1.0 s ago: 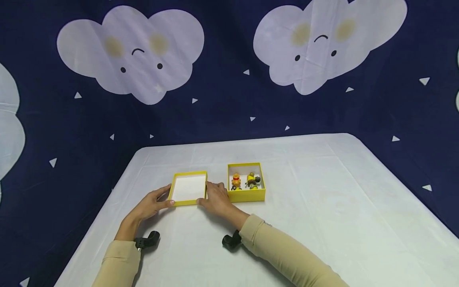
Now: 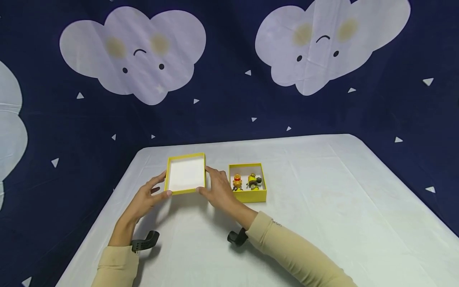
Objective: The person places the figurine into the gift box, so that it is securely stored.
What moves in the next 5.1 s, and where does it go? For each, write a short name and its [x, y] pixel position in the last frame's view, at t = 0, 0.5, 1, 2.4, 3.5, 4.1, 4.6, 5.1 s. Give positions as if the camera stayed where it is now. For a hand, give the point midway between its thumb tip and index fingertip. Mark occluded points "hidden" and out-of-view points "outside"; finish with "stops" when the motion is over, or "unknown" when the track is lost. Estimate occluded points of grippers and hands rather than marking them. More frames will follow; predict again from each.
yellow gift box lid: [186, 174] [194, 165] [202, 161] [226, 154] [237, 163] [244, 170] [246, 174] [247, 177]
left hand: [170, 182] [176, 176] [183, 171] [205, 163] [219, 168] [225, 177] [229, 180] [230, 183]
right hand: [201, 178] [210, 170] [220, 165] [246, 155] [258, 163] [263, 172] [266, 176] [266, 179]

